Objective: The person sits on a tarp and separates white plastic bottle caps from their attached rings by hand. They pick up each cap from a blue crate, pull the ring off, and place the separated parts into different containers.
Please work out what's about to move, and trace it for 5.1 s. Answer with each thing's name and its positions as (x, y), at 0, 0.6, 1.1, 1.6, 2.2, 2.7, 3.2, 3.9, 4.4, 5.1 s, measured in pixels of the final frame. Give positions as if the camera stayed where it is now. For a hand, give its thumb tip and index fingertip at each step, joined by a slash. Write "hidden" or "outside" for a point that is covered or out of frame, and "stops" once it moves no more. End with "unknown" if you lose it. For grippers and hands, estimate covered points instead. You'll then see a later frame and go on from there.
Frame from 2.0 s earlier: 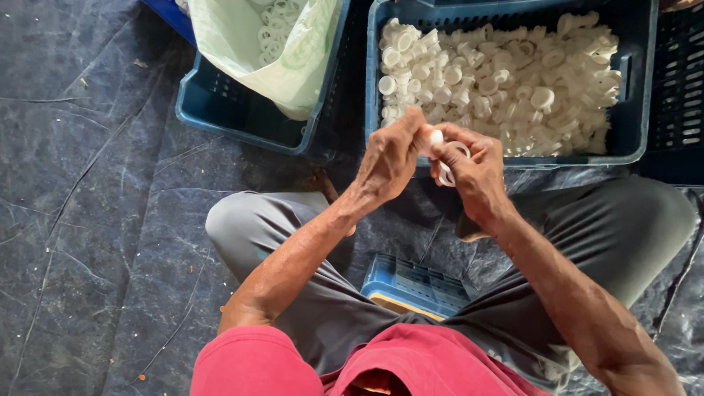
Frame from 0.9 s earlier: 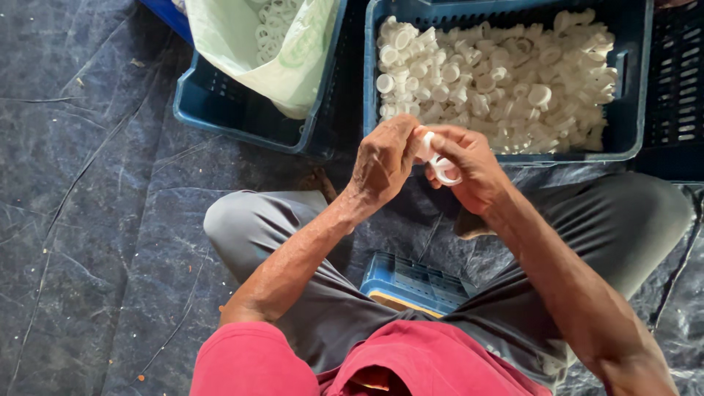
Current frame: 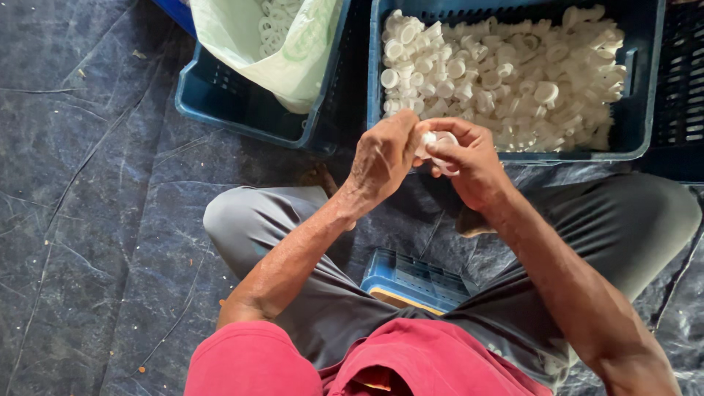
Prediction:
white plastic cap stack: (426, 143) (417, 154) (420, 145) (424, 138) (416, 139) (420, 137) (419, 135) (314, 66) (317, 44) outside
bunch of white plastic rings: (445, 154) (422, 184) (419, 178) (433, 170) (426, 171) (429, 161) (432, 160) (423, 76) hidden hidden
left hand: (421, 126)/(409, 131) (408, 123)/(405, 122) (415, 119)/(411, 118) (420, 144)/(421, 127) (414, 130)/(405, 128) (406, 125)/(395, 148) (416, 151)/(420, 123) (310, 65)/(324, 64) (324, 43)/(330, 41) (382, 107)/(386, 97)
right hand: (430, 142)/(422, 128) (433, 134)/(408, 146) (431, 136)/(414, 147) (433, 135)/(421, 139) (422, 145)/(412, 135) (425, 147)/(417, 130) (425, 133)/(413, 127) (434, 42)/(416, 40) outside outside

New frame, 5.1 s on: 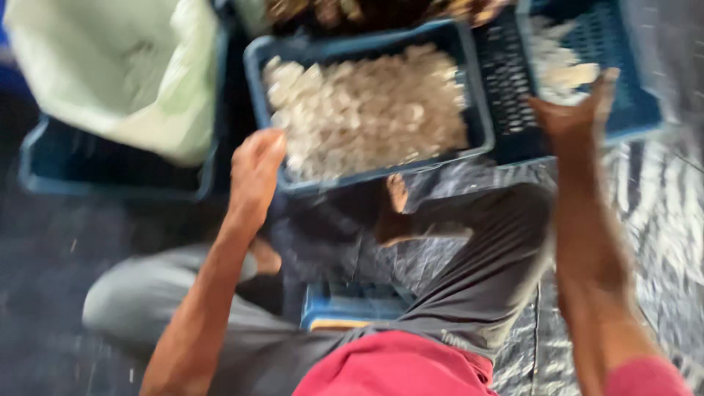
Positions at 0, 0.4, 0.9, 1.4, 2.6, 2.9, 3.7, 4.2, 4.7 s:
white plastic cap stack: hidden hidden hidden (359, 157) (334, 163) (332, 164) (318, 176) (301, 147) hidden
left hand: (283, 144)/(284, 135) (243, 114)/(251, 109) (233, 109)/(252, 106) (348, 175)/(338, 124) (334, 158)/(320, 162) (332, 159)/(319, 162) (308, 149)/(315, 179) (302, 130)/(311, 142) (499, 31)/(488, 48)
right hand: (586, 65)/(560, 66) (368, 147)/(366, 127) (349, 137)/(342, 118) (369, 163)/(359, 139) (344, 150)/(335, 166) (344, 150)/(329, 164) (336, 189)/(323, 160) (357, 152)/(355, 155) (368, 138)/(363, 141)

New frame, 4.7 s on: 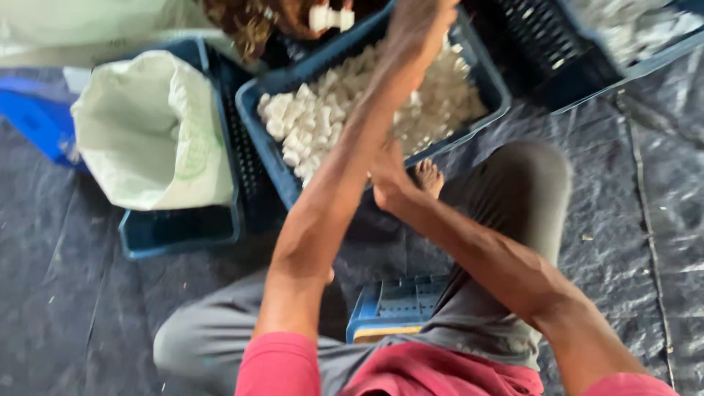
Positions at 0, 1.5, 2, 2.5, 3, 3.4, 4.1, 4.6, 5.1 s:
white plastic cap stack: hidden (295, 167) (302, 188) (295, 184) (295, 185) (305, 185) (300, 188) (309, 193) (313, 192)
left hand: outside/(452, 1) (306, 176)/(300, 152) (284, 174)/(288, 183) (278, 167)/(293, 183) (276, 166)/(282, 181) (288, 171)/(288, 187) (288, 173)/(284, 192) (292, 177)/(286, 194) (294, 177)/(292, 187)
right hand: (361, 143)/(358, 147) (321, 164)/(313, 183) (305, 191)/(296, 176) (305, 186)/(295, 166) (309, 184)/(298, 171) (305, 184)/(300, 180) (315, 164)/(309, 179) (308, 169)/(309, 191) (313, 179)/(315, 188)

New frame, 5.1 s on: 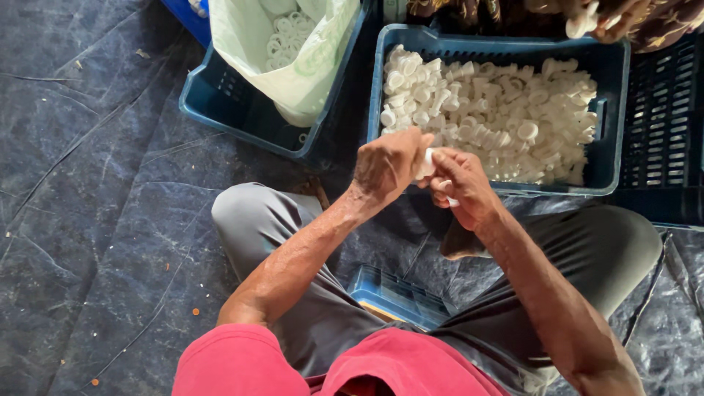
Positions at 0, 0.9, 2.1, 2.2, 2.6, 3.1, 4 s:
bunch of white plastic rings: (449, 196) (491, 156) (562, 158) (541, 160) (431, 192) (448, 185) (446, 189)
white plastic cap stack: (427, 163) (615, 73) hidden hidden hidden hidden hidden
white plastic cap stack: hidden hidden hidden (422, 119) (418, 125) (430, 155) (429, 158)
left hand: (427, 140)/(413, 146) (609, 63)/(611, 66) (428, 119)/(435, 106) (426, 116)/(427, 107) (430, 160)/(431, 128) (420, 164)/(422, 146) (426, 138)/(411, 149)
right hand: (434, 152)/(422, 160) (522, 129)/(510, 131) (572, 124)/(575, 121) (546, 122)/(549, 119) (433, 143)/(420, 160) (429, 158)/(433, 148) (435, 145)/(426, 148)

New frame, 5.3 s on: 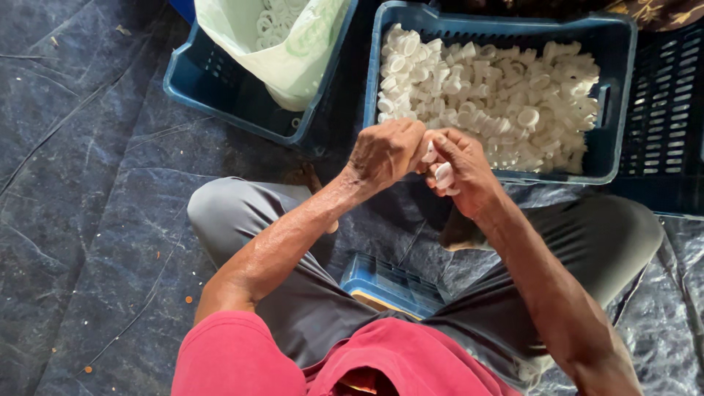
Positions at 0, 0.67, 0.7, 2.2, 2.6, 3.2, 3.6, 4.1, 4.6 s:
bunch of white plastic rings: (445, 178) (471, 207) (471, 210) (522, 189) (563, 176) (540, 182) (510, 171) outside hidden
white plastic cap stack: (430, 151) (454, 167) (453, 178) (540, 94) hidden hidden hidden hidden hidden
white plastic cap with ring: hidden hidden hidden hidden hidden hidden (417, 113) (402, 127) (433, 124)
left hand: (426, 134)/(410, 139) (461, 172)/(438, 158) (460, 176)/(437, 163) (544, 88)/(538, 98) (622, 86)/(605, 85) (413, 121)/(417, 116) (420, 119)/(414, 110) (404, 127)/(399, 105) (442, 137)/(429, 103)
right hand: (435, 136)/(425, 138) (480, 168)/(461, 154) (485, 166)/(458, 161) (552, 165)/(530, 152) (580, 165)/(575, 146) (568, 152)/(550, 163) (522, 143)/(510, 149) outside (472, 114)/(457, 121)

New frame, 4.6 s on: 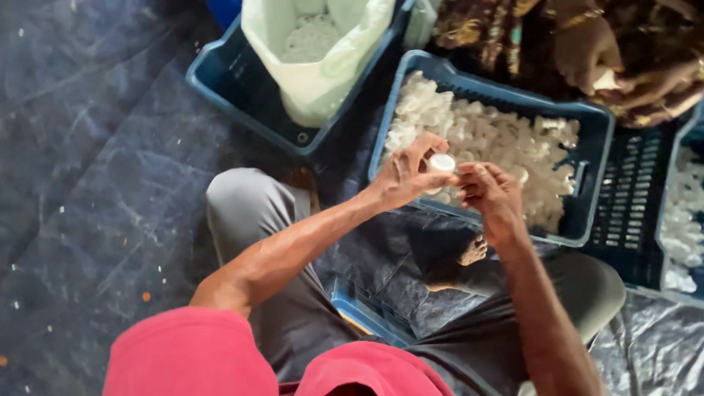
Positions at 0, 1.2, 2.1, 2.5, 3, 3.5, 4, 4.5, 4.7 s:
white plastic cap with ring: (441, 166) (447, 166) (455, 173) (455, 176) (397, 169) hidden hidden hidden hidden
white plastic ring: hidden hidden hidden (455, 196) (491, 192) (511, 187) (483, 198) hidden hidden
white plastic cap: hidden hidden hidden hidden hidden hidden (432, 168) (450, 181) (456, 182)
left hand: (449, 179)/(441, 147) (450, 153)/(440, 164) (454, 167)/(439, 164) (455, 169)/(443, 169) (394, 152)/(402, 151) (419, 160)/(417, 155) (430, 171)/(434, 158) (450, 196)/(458, 156) (453, 198)/(465, 157)
right hand: (477, 164)/(462, 168) (452, 183)/(464, 158) (476, 175)/(456, 175) (476, 170)/(452, 172) (492, 176)/(499, 159) (519, 174)/(514, 167) (493, 173)/(485, 168) (453, 176)/(441, 176) (450, 182)/(447, 181)

